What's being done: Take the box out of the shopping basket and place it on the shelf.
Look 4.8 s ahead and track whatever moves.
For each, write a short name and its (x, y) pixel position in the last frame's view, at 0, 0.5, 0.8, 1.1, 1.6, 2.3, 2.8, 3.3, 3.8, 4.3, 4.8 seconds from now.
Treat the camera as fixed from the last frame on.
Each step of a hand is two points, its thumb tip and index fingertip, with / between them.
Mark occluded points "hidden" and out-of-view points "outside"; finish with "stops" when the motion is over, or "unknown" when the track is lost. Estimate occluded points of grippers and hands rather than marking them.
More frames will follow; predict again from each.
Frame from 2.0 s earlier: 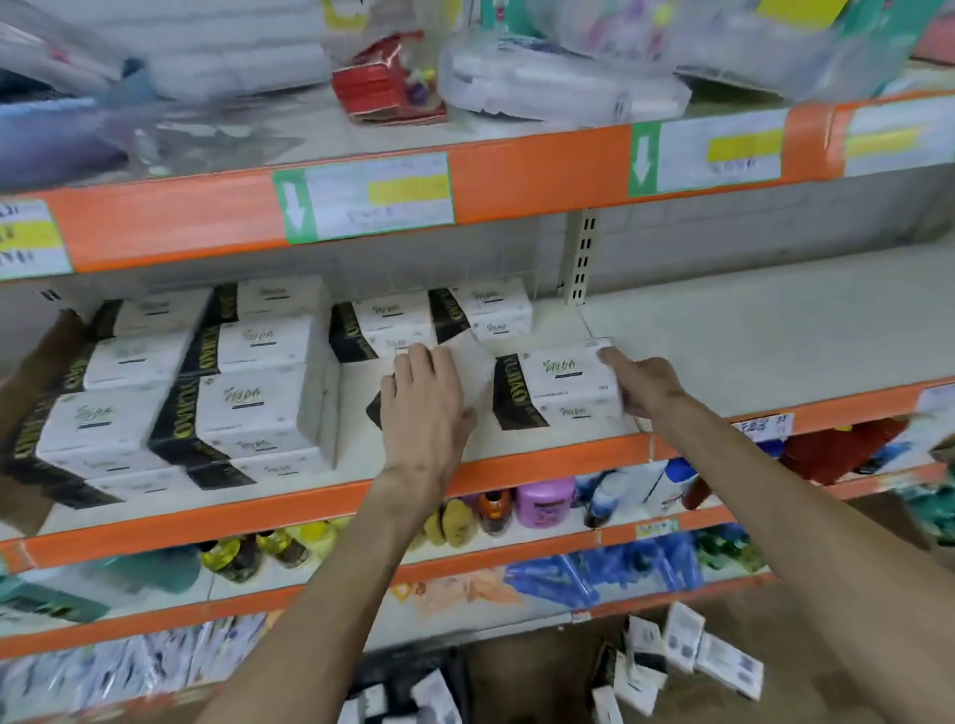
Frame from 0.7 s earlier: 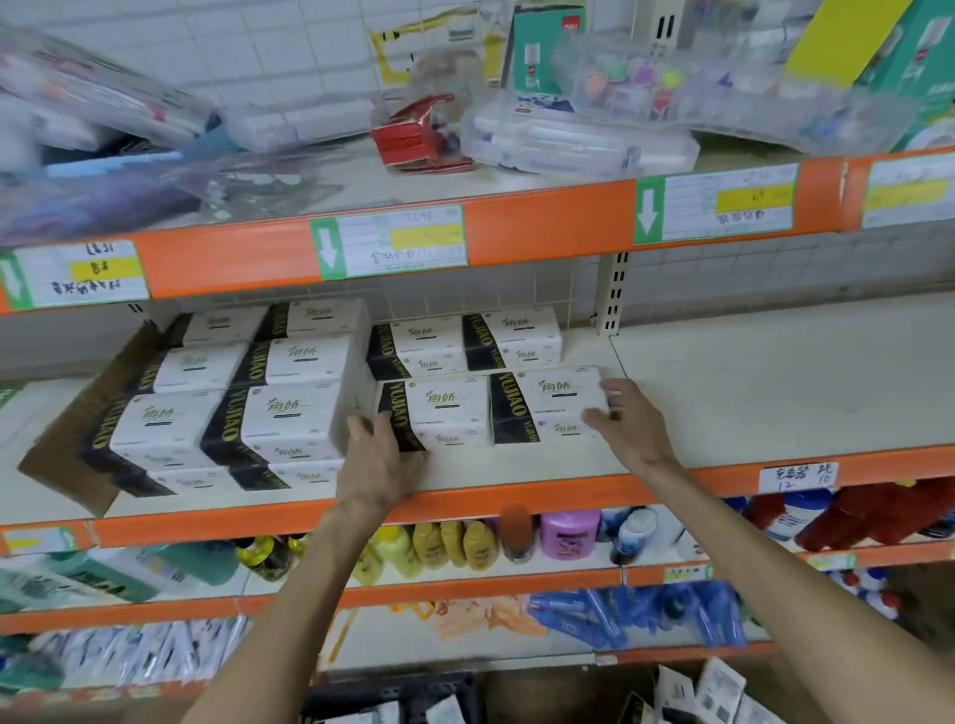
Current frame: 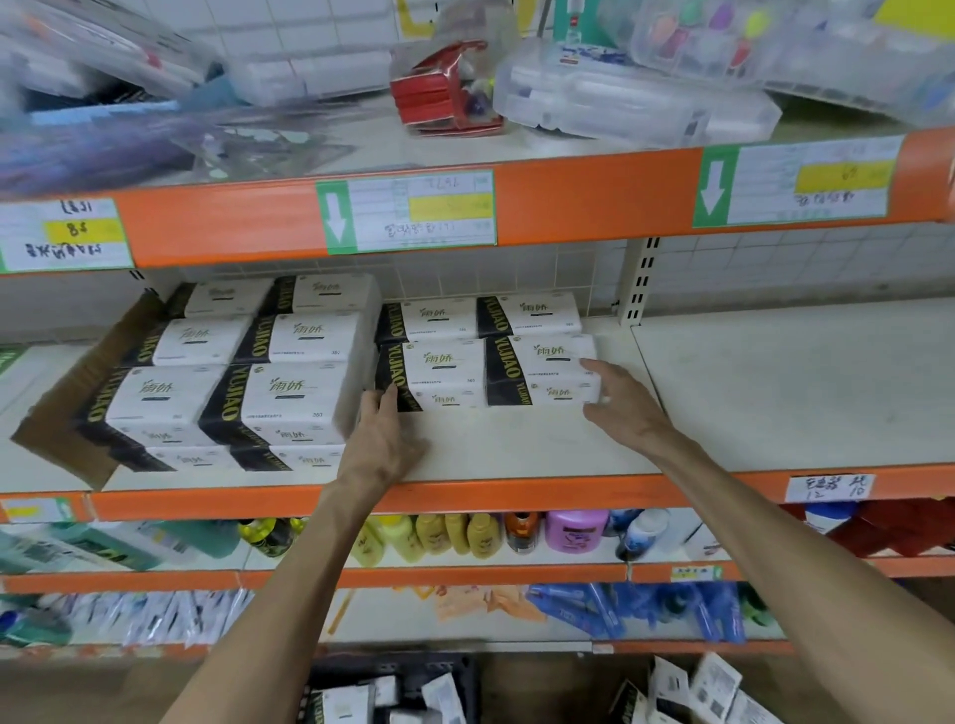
white and black tissue box: (343, 705) (343, 705) (343, 705) (343, 705) (343, 705) (343, 705) (338, 715) (354, 706) outside (285, 683) (288, 587)
white and black tissue box: hidden (406, 722) (406, 722) (406, 722) (406, 722) (406, 722) outside outside outside (394, 679) (453, 584)
left hand: (426, 437)/(393, 384) (422, 433)/(386, 386) (409, 476)/(408, 449) (307, 541)/(318, 519) (224, 646)/(234, 588) outside outside outside outside (262, 686)/(258, 697) (243, 578)/(251, 582)
right hand: (590, 406)/(584, 359) (581, 400)/(575, 356) (582, 406)/(598, 368) (488, 464)/(502, 438) (322, 610)/(341, 588) outside outside/(420, 715) outside/(424, 720) outside (380, 699)/(421, 661) (420, 603)/(467, 564)

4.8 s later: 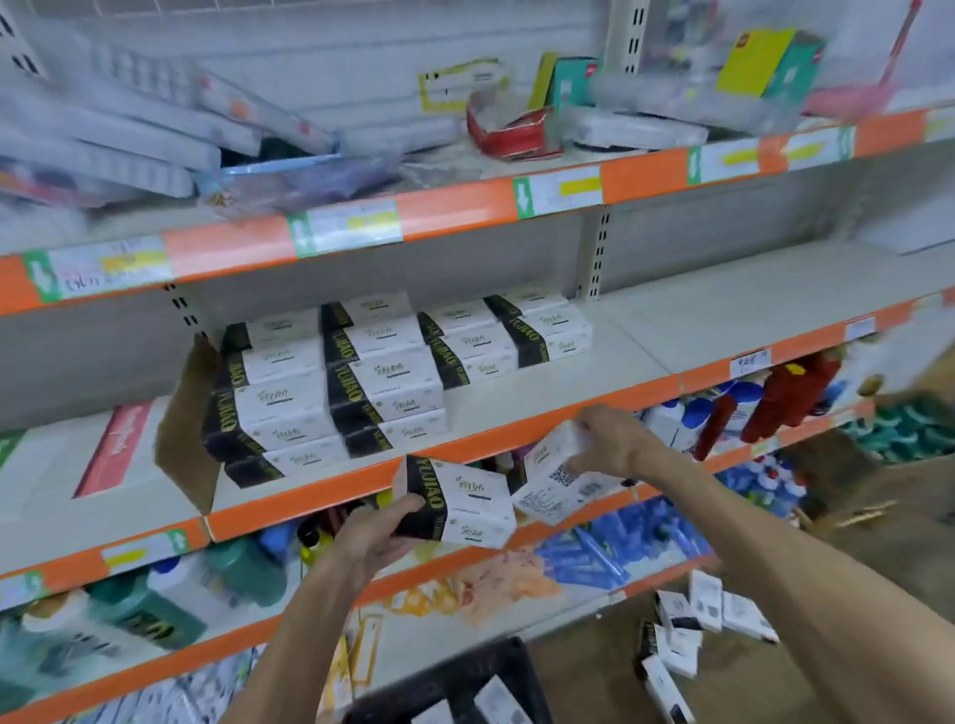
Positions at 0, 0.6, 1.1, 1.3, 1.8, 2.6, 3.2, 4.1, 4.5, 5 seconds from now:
white and black tissue box: (455, 502) (529, 381) (512, 390) (504, 392) (499, 391) stops
white and black tissue box: (564, 473) (638, 339) (644, 339) (649, 348) (608, 362) (573, 360) stops
left hand: (422, 501)/(419, 513) (512, 384)/(507, 399) (489, 402)/(494, 418) (484, 404)/(470, 416) (487, 415)/(458, 413) (497, 414)/(490, 402) (486, 419)/(490, 428) (409, 698)/(408, 687) outside outside
right hand: (566, 468)/(583, 439) (650, 318)/(654, 285) (676, 339)/(659, 305) (693, 380)/(672, 335) (642, 364)/(636, 335) (605, 359)/(603, 331) (606, 358)/(608, 334) (507, 604)/(506, 596) outside outside/(518, 718)

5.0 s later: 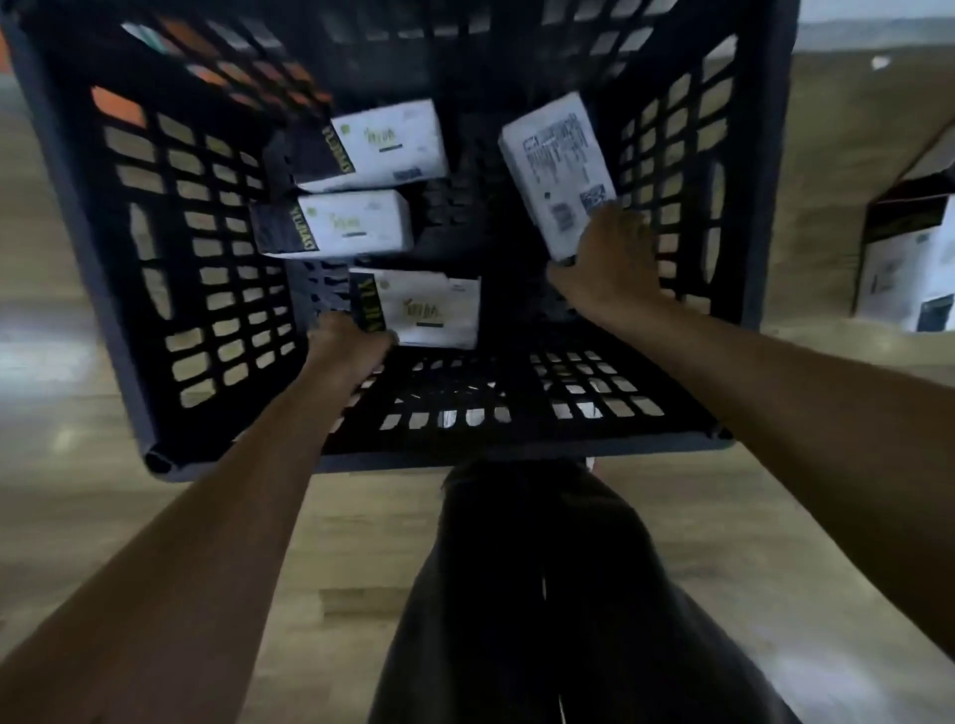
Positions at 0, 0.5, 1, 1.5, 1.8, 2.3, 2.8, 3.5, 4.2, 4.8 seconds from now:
white and black tissue box: (415, 307) (427, 310) (488, 325) (491, 341) hidden hidden hidden hidden hidden hidden
white and black tissue box: (560, 172) (554, 165) (541, 215) (556, 186) hidden hidden hidden hidden hidden hidden
left hand: (395, 333)/(379, 339) (414, 322)/(351, 324) (470, 332)/(445, 323) (514, 338)/(463, 359) unknown
right hand: (551, 269)/(605, 213) (539, 250)/(611, 167) (549, 292)/(598, 207) (555, 289)/(650, 172) unknown

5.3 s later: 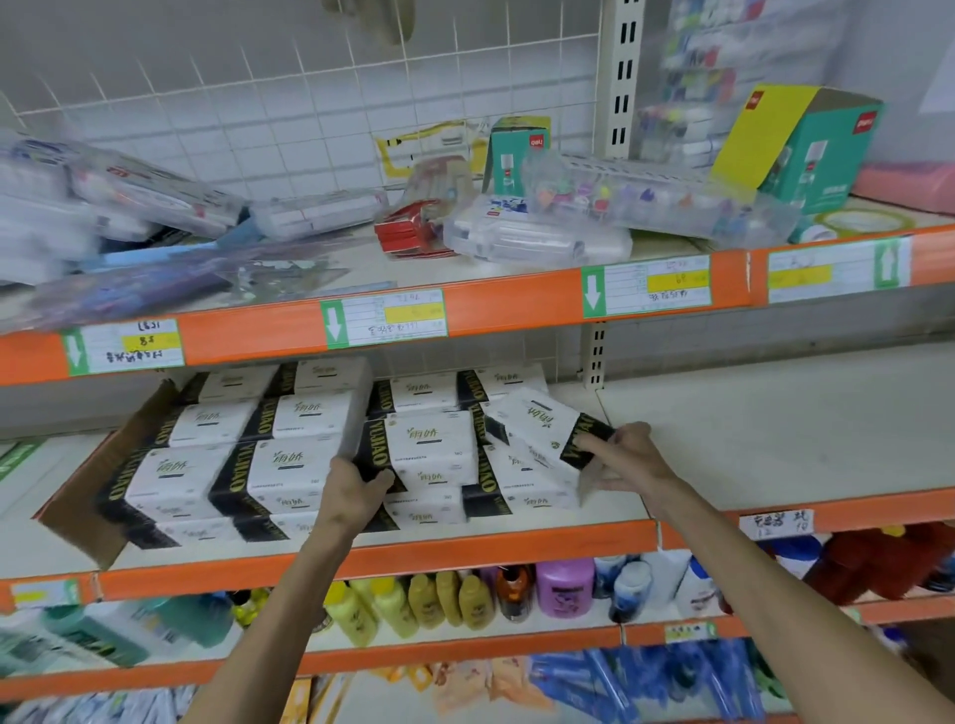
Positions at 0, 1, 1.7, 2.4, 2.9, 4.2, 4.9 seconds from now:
white and black tissue box: (419, 449) (418, 450) (416, 438) (409, 383) (410, 379) hidden hidden
white and black tissue box: (546, 436) (535, 436) (523, 423) (501, 372) (501, 370) hidden hidden
left hand: (387, 471)/(377, 477) (384, 480)/(370, 478) (399, 463)/(379, 438) (405, 433)/(379, 388) (401, 434)/(378, 395) outside outside
right hand: (573, 437)/(600, 441) (549, 434)/(588, 431) (558, 436)/(542, 409) (525, 377)/(516, 359) (515, 386)/(526, 352) outside outside

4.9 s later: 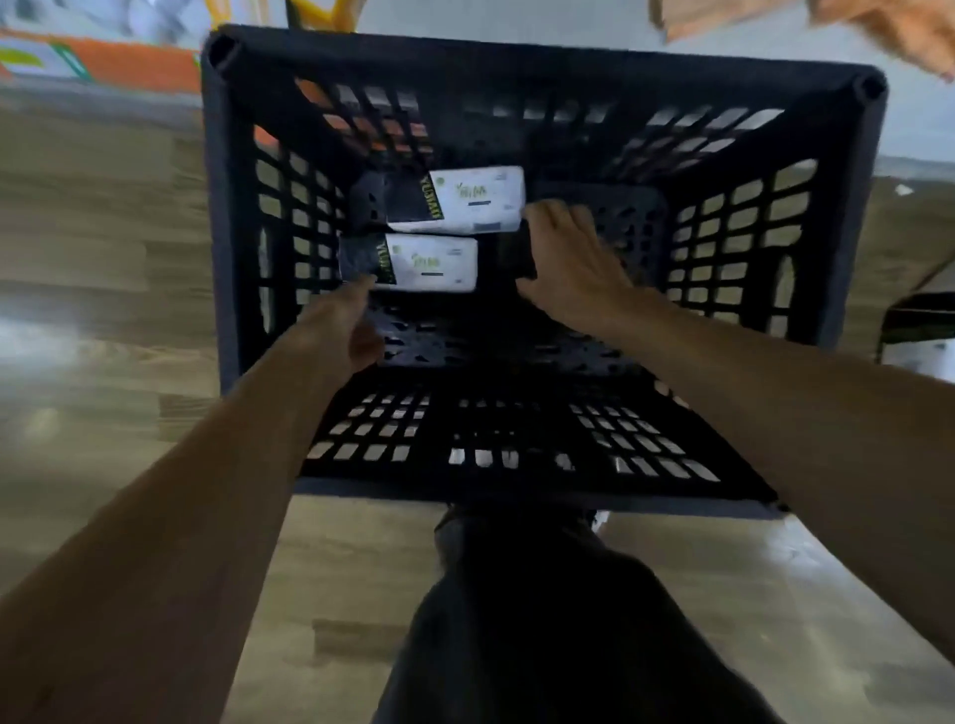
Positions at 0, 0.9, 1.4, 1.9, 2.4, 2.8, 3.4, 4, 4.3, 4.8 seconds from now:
white and black tissue box: (409, 263) (443, 311) hidden hidden hidden hidden hidden hidden hidden hidden
white and black tissue box: (455, 200) (592, 266) hidden hidden hidden hidden hidden hidden hidden hidden
right hand: (523, 278)/(529, 212) (663, 312)/(684, 246) unknown

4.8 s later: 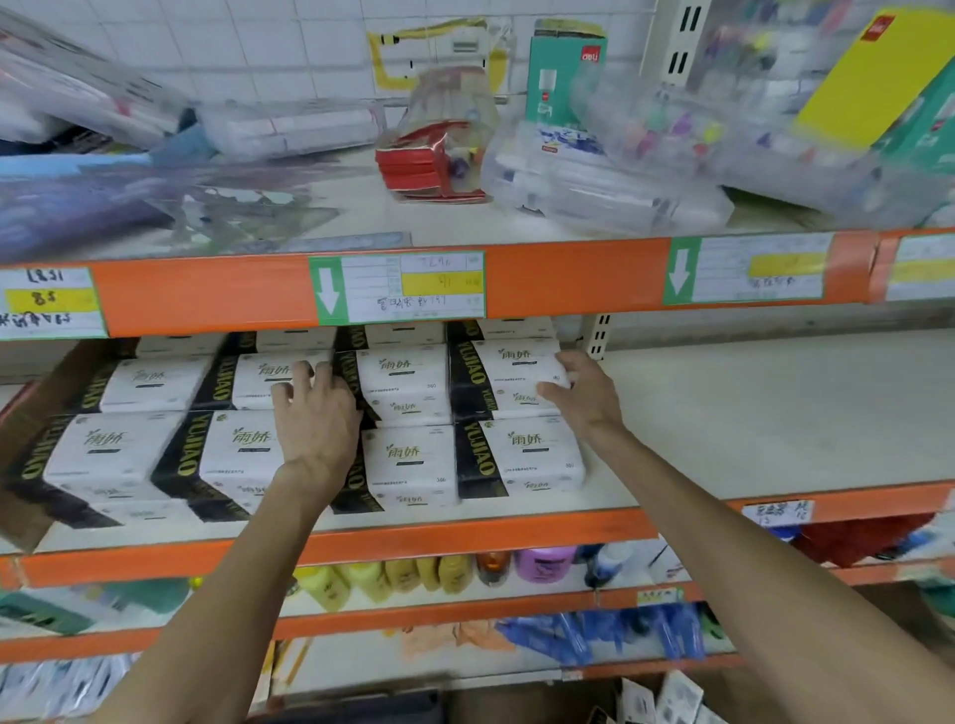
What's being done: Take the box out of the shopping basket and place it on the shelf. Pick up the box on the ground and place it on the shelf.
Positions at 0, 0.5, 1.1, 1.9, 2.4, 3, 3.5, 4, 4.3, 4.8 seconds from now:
white and black tissue box: outside outside outside outside outside outside outside (654, 579) (560, 539) (451, 452)
white and black tissue box: (637, 703) (637, 703) (637, 703) (637, 703) (653, 712) outside (761, 687) (735, 509) (638, 464) (584, 425)
left hand: (347, 411)/(329, 400) (579, 475)/(589, 463) outside outside outside outside outside (771, 690)/(707, 666) (639, 640)/(575, 619) (424, 512)/(406, 463)
right hand: (540, 383)/(556, 356) (696, 454)/(697, 435) outside outside unknown

